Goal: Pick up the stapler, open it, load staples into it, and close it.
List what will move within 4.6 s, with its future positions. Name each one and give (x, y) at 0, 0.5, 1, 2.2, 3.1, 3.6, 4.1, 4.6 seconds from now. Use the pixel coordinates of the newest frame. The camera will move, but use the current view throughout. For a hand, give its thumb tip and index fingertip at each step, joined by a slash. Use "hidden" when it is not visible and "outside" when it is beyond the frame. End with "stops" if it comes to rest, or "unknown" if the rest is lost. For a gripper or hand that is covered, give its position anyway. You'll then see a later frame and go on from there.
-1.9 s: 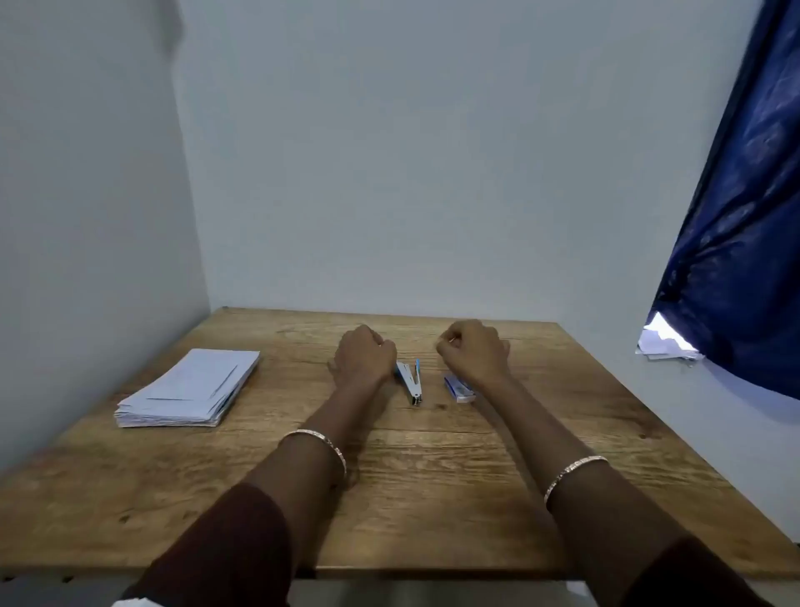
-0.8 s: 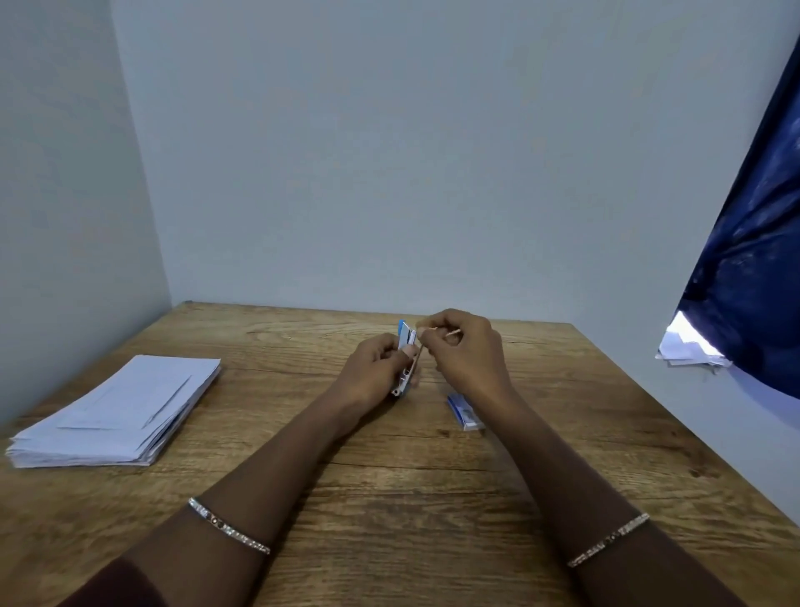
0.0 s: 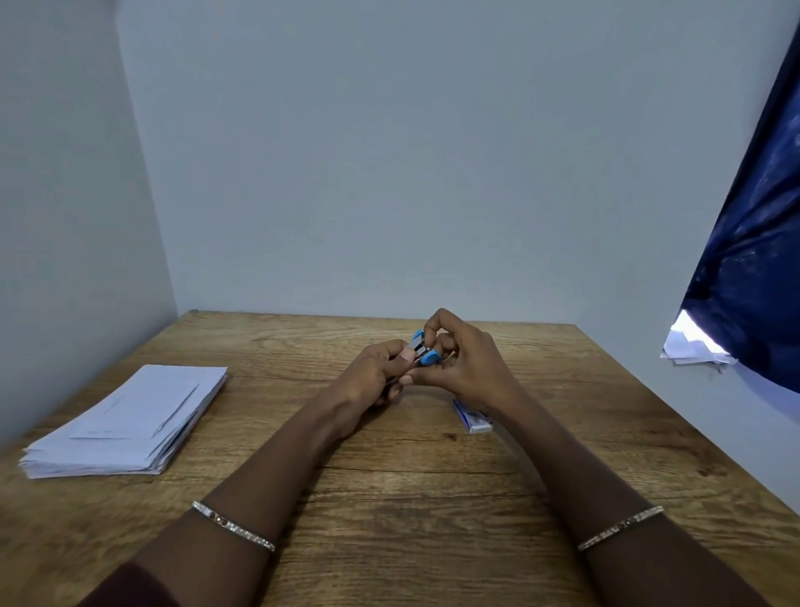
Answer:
metal stapler with blue tips: (415, 358) (417, 353) (416, 352) (405, 348) (409, 321) (410, 362) (392, 384) (392, 390)
left hand: (413, 349)/(418, 366) (412, 342)/(413, 364) (409, 344)/(413, 364) (402, 331)/(412, 334) (341, 284)/(382, 305) (410, 328)/(440, 363) (400, 337)/(413, 368) (399, 344)/(416, 379)
right hand: (401, 378)/(428, 347) (401, 372)/(430, 341) (398, 375)/(427, 342) (419, 334)/(420, 334) (445, 331)/(443, 324) (438, 327)/(451, 299) (415, 339)/(411, 332) (404, 353)/(413, 348)

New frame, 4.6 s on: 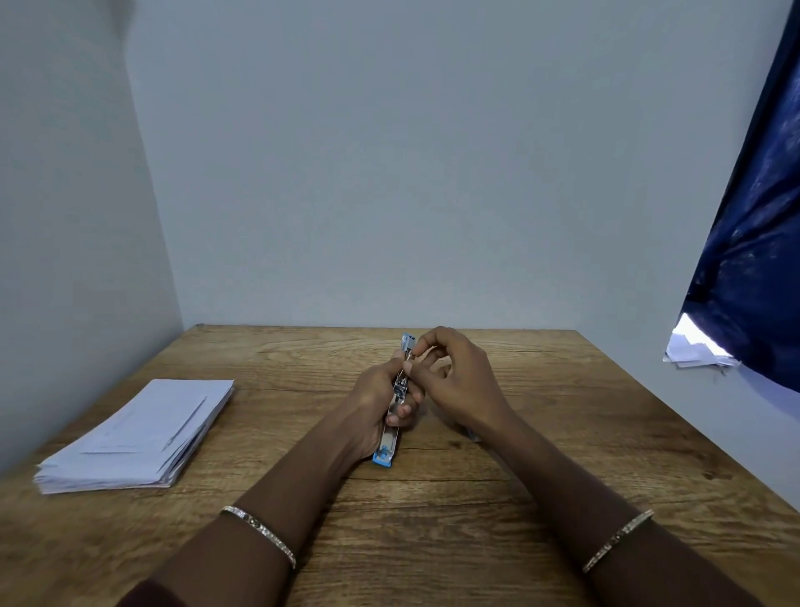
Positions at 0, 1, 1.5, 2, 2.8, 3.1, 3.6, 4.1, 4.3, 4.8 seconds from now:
metal stapler with blue tips: (396, 399) (400, 395) (404, 380) (400, 383) (405, 393) (400, 391) (392, 394) (391, 397) stops
small blue staple box: (475, 422) (475, 422) (475, 422) (475, 422) (475, 422) (475, 422) (475, 422) (475, 422) (477, 423) (447, 358)
short piece of staples: hidden hidden hidden hidden hidden (440, 345) (455, 391) stops
left hand: (402, 354)/(419, 388) (405, 349)/(424, 390) (405, 329)/(433, 357) (399, 333)/(427, 353) (407, 354)/(434, 376) (400, 355)/(421, 373) (409, 357)/(409, 366) (406, 370)/(411, 367) (412, 371)/(412, 367) (426, 350)/(435, 357)
right hand: (407, 363)/(416, 357) (414, 362)/(424, 349) (410, 349)/(428, 339) (408, 356)/(414, 339) (416, 372)/(428, 366) (438, 357)/(452, 353) (464, 386)/(452, 386) (473, 376)/(468, 369) (483, 445)/(465, 399) (445, 378)/(442, 340)

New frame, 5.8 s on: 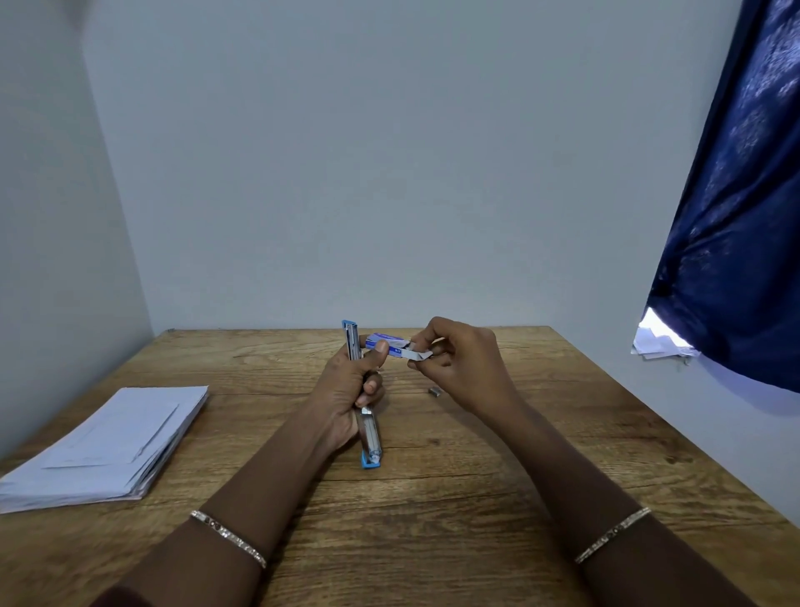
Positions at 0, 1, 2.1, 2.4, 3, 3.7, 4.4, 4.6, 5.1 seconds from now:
small blue staple box: (391, 345) (395, 349) (398, 361) (399, 362) (400, 357) (398, 355) (397, 359) (393, 356) (393, 353)
thin strip of staples: hidden hidden hidden hidden hidden hidden (427, 350) (451, 321) (417, 346)
left hand: (388, 345)/(375, 351) (391, 349)/(381, 345) (396, 357)/(382, 373) (396, 356)/(387, 373) (395, 353)/(384, 370) (393, 355)/(381, 357) (392, 359)/(379, 369) (388, 352)/(380, 365) (387, 345)/(388, 343)
right hand: (413, 363)/(421, 355) (433, 365)/(418, 357) (425, 358)/(424, 367) (423, 361)/(424, 369) (427, 354)/(425, 362) (433, 367)/(417, 358) (429, 359)/(429, 354) (454, 322)/(451, 326) (418, 345)/(419, 346)

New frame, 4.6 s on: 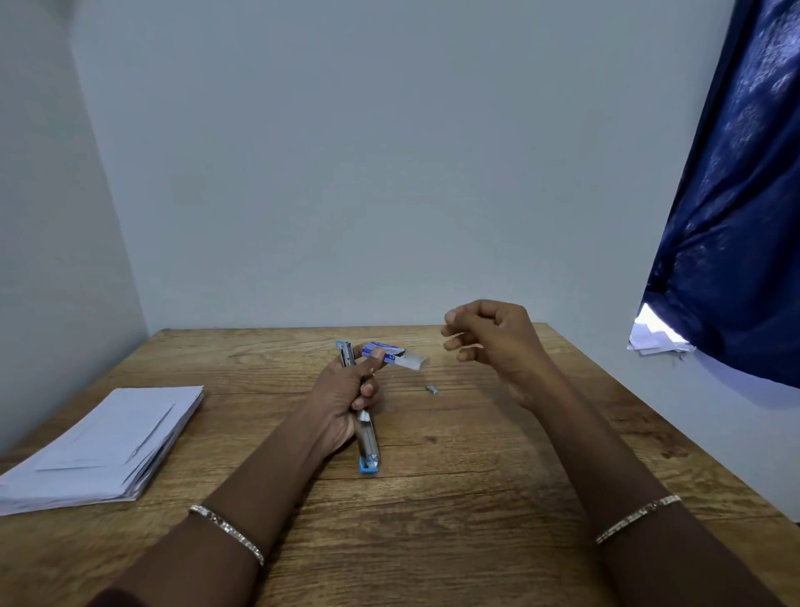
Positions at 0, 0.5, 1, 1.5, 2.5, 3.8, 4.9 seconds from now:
small blue staple box: (389, 354) (389, 351) (380, 345) (386, 344) (379, 341) (457, 389) (459, 398)
thin strip of staples: (448, 318) (413, 344) (414, 332) (412, 334) hidden hidden (409, 352)
left hand: (384, 350)/(376, 363) (383, 343)/(384, 341) (378, 339)/(370, 354) (384, 344)/(371, 335) (385, 348)/(368, 335) (358, 334)/(394, 357) (377, 334)/(413, 365)
right hand: (450, 319)/(447, 323) (414, 343)/(415, 343) (415, 335)/(417, 335) (412, 338)/(415, 341) (387, 359)/(388, 358) (469, 370)/(472, 378) (411, 355)/(415, 347)

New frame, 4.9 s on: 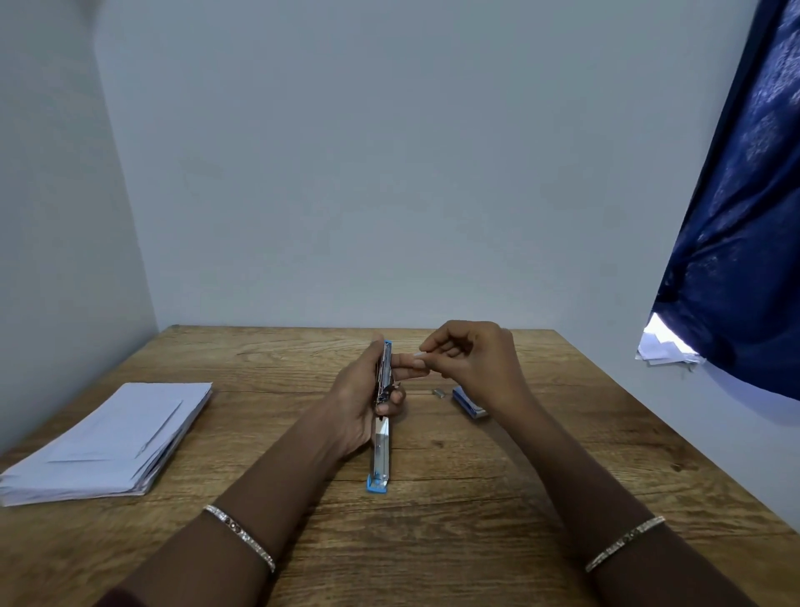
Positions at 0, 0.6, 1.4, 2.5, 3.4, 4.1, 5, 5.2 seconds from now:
metal stapler with blue tips: (381, 414) (394, 414) (393, 418) (409, 426) (391, 412) (391, 402) (403, 339) (409, 340)
thin strip of staples: (419, 355) (399, 370) (393, 382) hidden hidden hidden hidden hidden
left hand: (386, 337)/(421, 368) (390, 344)/(416, 353) (392, 351)/(412, 368) (414, 377)/(446, 383) (385, 366)/(428, 369) (383, 352)/(414, 350) (395, 342)/(419, 317) (401, 340)/(423, 319)
right hand: (420, 359)/(425, 350) (405, 372)/(402, 363) (401, 385)/(394, 374) (417, 365)/(419, 373) (392, 375)/(395, 369) (426, 366)/(404, 351) (406, 345)/(415, 319) (401, 350)/(412, 316)

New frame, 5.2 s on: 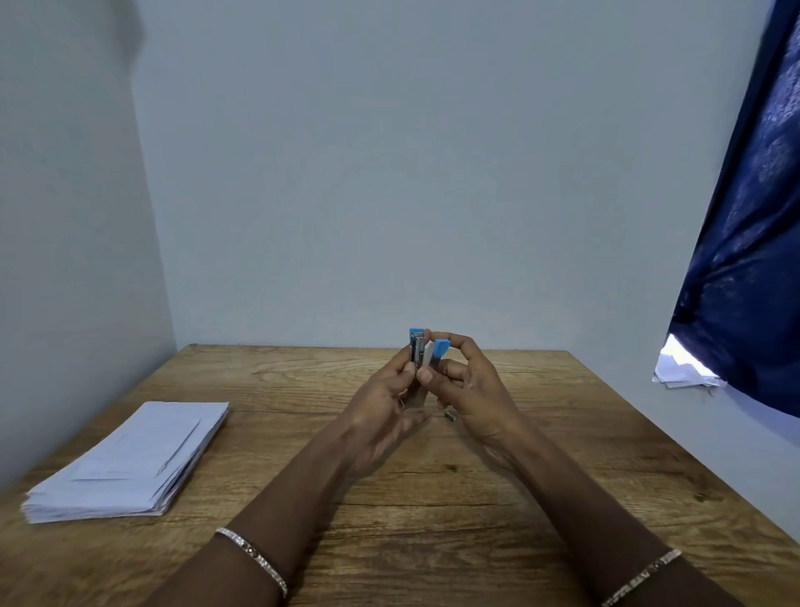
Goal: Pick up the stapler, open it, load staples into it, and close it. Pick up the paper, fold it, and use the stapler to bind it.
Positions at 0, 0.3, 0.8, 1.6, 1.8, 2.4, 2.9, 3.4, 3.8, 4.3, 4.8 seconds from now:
metal stapler with blue tips: (422, 363) (418, 375) (421, 381) (404, 422) (404, 420) (416, 437) stops
small white paper slip: (136, 449) (136, 449) (136, 449) (136, 449) (136, 449) (136, 449) (135, 463) (256, 376) (380, 377) (389, 390) (384, 387)
left hand: (414, 362)/(436, 342) (426, 364)/(422, 346) (419, 352)/(414, 343) (359, 356)/(380, 369) (359, 360)/(377, 373) (129, 441)/(124, 432) (140, 462)/(89, 456) (248, 385)/(220, 392) (361, 349)/(359, 351) (369, 364)/(364, 356) (364, 360)/(361, 352)
right hand: (415, 372)/(425, 338) (409, 390)/(404, 380) (407, 385)/(403, 381) (388, 423)/(426, 435) (388, 417)/(417, 400) (289, 444)/(290, 450) (264, 449)/(260, 458) (305, 373)/(315, 340) (399, 362)/(403, 355) (404, 363)/(408, 353) (402, 366)/(415, 338)

